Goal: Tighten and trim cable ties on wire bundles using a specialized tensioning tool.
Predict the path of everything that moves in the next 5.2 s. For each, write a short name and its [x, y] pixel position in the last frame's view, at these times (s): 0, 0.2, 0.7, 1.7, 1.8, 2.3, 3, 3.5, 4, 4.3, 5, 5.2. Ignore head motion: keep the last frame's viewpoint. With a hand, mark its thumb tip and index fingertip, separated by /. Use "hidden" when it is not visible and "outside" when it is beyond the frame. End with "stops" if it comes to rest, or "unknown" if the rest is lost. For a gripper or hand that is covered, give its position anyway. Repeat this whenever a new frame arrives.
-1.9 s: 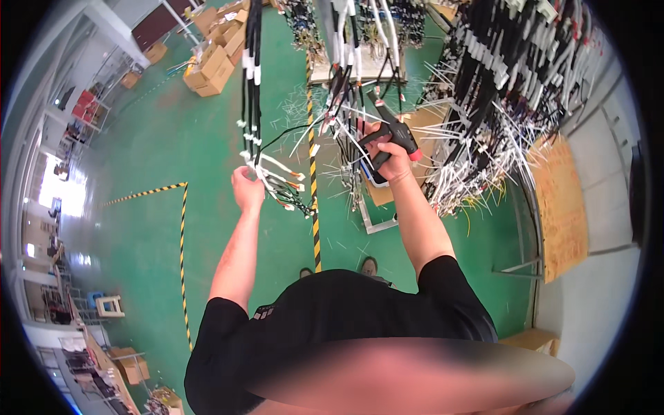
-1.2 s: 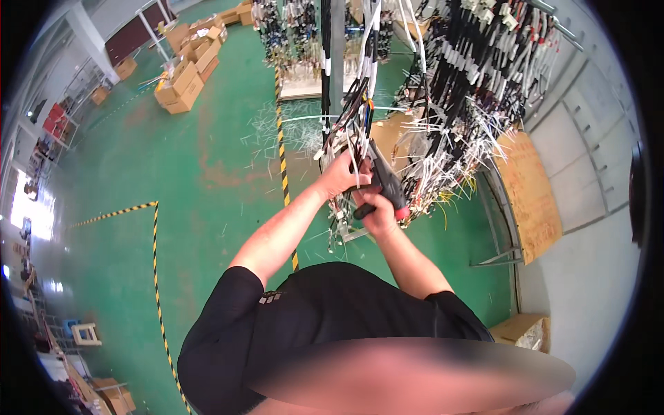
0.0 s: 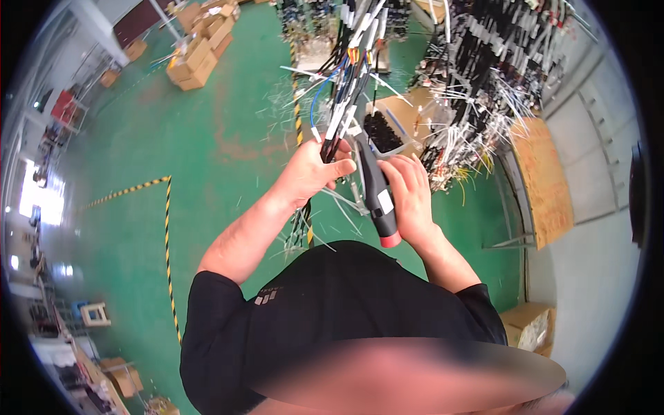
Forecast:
black and red cable tie gun: [375, 189] [386, 191] [430, 118] [416, 127] [416, 124] [425, 116] [432, 150] [466, 157] [466, 157] [458, 153] [452, 145] [455, 141]
black and white wire bundle: [341, 109] [339, 108] [329, 106] [336, 107] [336, 107] [348, 114] [363, 113] [383, 105] [363, 93] [361, 96] [355, 94] [356, 92]
left hand: [355, 161]/[346, 151] [349, 157]/[346, 153] [318, 155]/[334, 177] [327, 169]/[332, 194] [334, 171]/[335, 195] [347, 178]/[340, 197] [338, 142]/[366, 140] [361, 97]/[384, 87] [367, 105]/[367, 95] [357, 107]/[360, 91] [340, 108]/[351, 83] [342, 108]/[354, 84]
right hand: [385, 190]/[383, 163] [390, 189]/[389, 164] [415, 134]/[406, 113] [402, 144]/[389, 122] [401, 142]/[389, 119] [403, 135]/[393, 117] [411, 164]/[409, 134] [448, 176]/[442, 145] [447, 170]/[449, 136] [437, 172]/[432, 134] [433, 173]/[422, 142] [436, 171]/[427, 137]

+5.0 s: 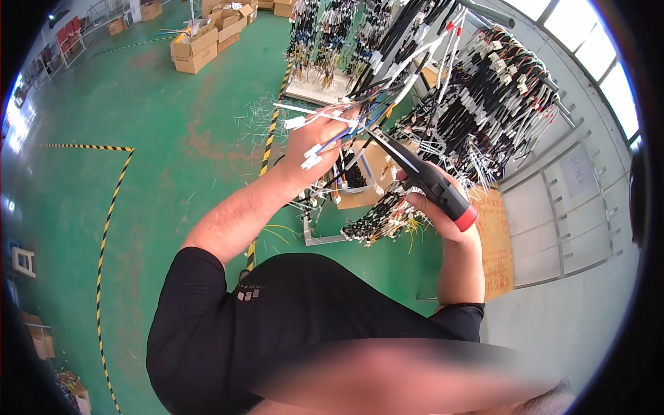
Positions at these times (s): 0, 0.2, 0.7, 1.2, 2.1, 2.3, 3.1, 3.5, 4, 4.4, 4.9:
black and red cable tie gun: [427, 179] [430, 177] [430, 173] [424, 170] [396, 194] [404, 193] [378, 200] [410, 196] [410, 196] [409, 198] [392, 201]
black and white wire bundle: [359, 120] [360, 119] [357, 119] [350, 113] [351, 122] [352, 123] [345, 130] [351, 125] stops
left hand: [341, 128]/[360, 110] [343, 129]/[362, 112] [340, 127]/[359, 113] [334, 131]/[352, 112] [329, 140]/[351, 119] [329, 143]/[351, 118] [333, 155]/[352, 123] [346, 142]/[353, 120] [343, 129]/[353, 115] [342, 127]/[358, 109] [342, 137]/[355, 112]
right hand: [407, 198]/[403, 172] [410, 197]/[408, 169] [412, 192]/[409, 163] [403, 188]/[401, 168] [379, 203]/[384, 178] [378, 207]/[378, 179] [383, 196]/[387, 174] [384, 205]/[393, 176] [390, 207]/[398, 174] [387, 208]/[392, 179] [379, 199]/[389, 187]

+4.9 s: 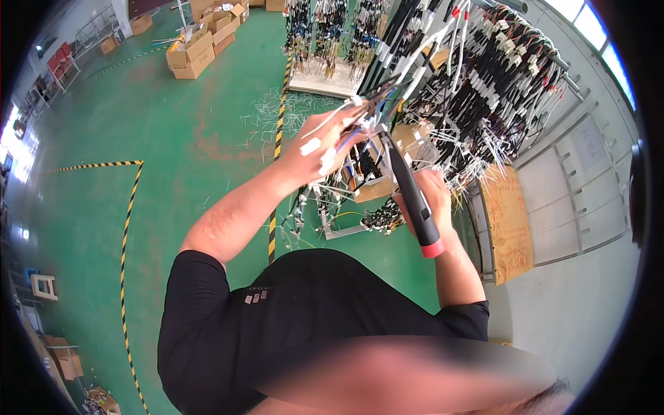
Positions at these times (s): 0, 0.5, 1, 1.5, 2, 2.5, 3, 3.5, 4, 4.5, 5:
black and red cable tie gun: [412, 195] [419, 208] [398, 184] [367, 201] [386, 152] [372, 208] [366, 234] [370, 225] [353, 212] [358, 229] [363, 244]
black and white wire bundle: [367, 122] [351, 135] [347, 133] [340, 137] [336, 142] [342, 151] [344, 161] [315, 158] [308, 167] [315, 160] [319, 162]
left hand: [356, 135]/[366, 108] [324, 180]/[340, 162] [332, 180]/[337, 167] [326, 185]/[326, 184] [313, 204]/[312, 196] [313, 212]/[318, 198] [304, 217]/[305, 209] [267, 224]/[273, 227] [247, 232]/[250, 255] [266, 240]/[260, 261] [269, 232]/[268, 231]
right hand: [398, 194]/[407, 181] [397, 213]/[404, 195] [380, 197]/[381, 170] [353, 216]/[349, 196] [370, 165]/[373, 147] [354, 226]/[354, 201] [337, 241]/[346, 217] [351, 234]/[350, 208] [335, 224]/[325, 198] [343, 242]/[332, 217] [359, 240]/[355, 223]

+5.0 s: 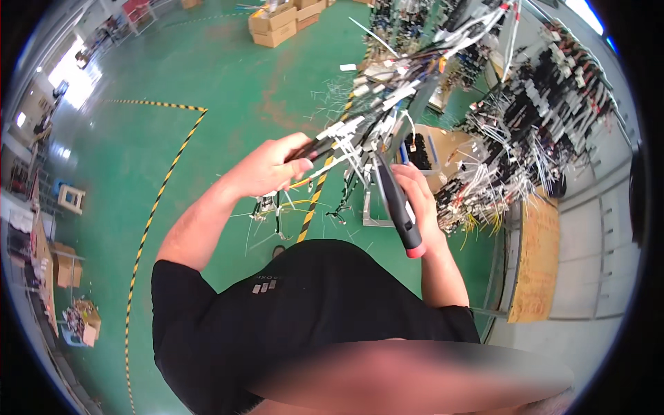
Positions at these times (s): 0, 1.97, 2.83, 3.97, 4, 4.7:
black and red cable tie gun: [396, 205] [390, 207] [377, 191] [382, 182] [382, 183] [387, 187]
black and white wire bundle: [373, 112] [366, 111] [359, 106] stops
left hand: [312, 161]/[311, 164] [312, 140]/[324, 137] [303, 128]/[315, 143] [312, 132]/[302, 149] stops
right hand: [393, 201]/[394, 182] [371, 201]/[382, 178] [356, 195]/[362, 169] [361, 189]/[366, 162] [361, 189]/[366, 163] [362, 198]/[364, 170]

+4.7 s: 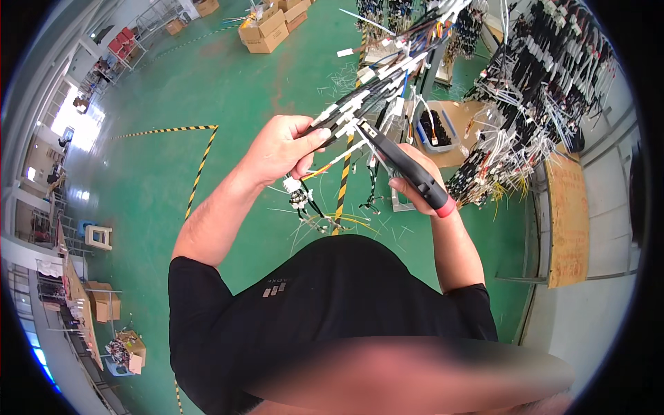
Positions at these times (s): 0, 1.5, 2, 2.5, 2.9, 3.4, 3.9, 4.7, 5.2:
black and red cable tie gun: [410, 170] [354, 134] [325, 110] [365, 178] [408, 176] [410, 213] [404, 186] [415, 210] [404, 194]
black and white wire bundle: [365, 95] [357, 103] [348, 100] [349, 96] [364, 118] [401, 133] [405, 132] [386, 124] [391, 127]
left hand: [326, 131]/[319, 150] [300, 204]/[294, 178] [343, 201]/[342, 193] [278, 180]/[280, 194] [278, 191]/[284, 200] [300, 209]/[309, 208] [315, 205]/[318, 208] [297, 189]/[303, 203] [300, 203]/[302, 216]
right hand: [388, 185]/[385, 157] [333, 167]/[326, 139] [310, 138]/[308, 110] [355, 199]/[344, 165] [384, 193]/[387, 173] [391, 230]/[391, 213] [377, 200]/[381, 178] [390, 218]/[393, 191] [387, 206]/[382, 186]

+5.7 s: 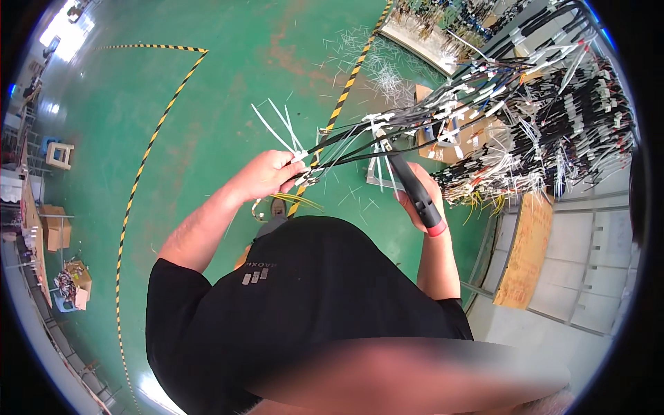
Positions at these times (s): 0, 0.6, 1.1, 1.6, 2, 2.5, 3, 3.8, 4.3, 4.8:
black and red cable tie gun: [413, 186] [400, 201] [425, 212] [406, 200] [402, 201] [402, 204] [389, 208] [381, 219] [380, 219] [384, 226]
black and white wire bundle: [425, 112] [425, 117] [424, 115] [423, 118] [421, 120] [423, 122] [427, 122] [425, 125] stops
left hand: [301, 165]/[294, 180] [292, 175]/[287, 176] [294, 169]/[304, 171] [295, 169]/[303, 174] [299, 172]/[305, 174] [300, 181]/[305, 179] [313, 185]/[311, 183] [315, 193]/[309, 191] [316, 195]/[313, 192] [317, 202]/[314, 195]
right hand: [394, 193]/[394, 169] [382, 199]/[391, 188] [399, 222]/[404, 193] [386, 208]/[390, 185] [378, 205]/[383, 183] [382, 203]/[388, 192] [367, 208]/[380, 184] [361, 217]/[377, 198] [361, 214]/[380, 199] [369, 222]/[384, 206]

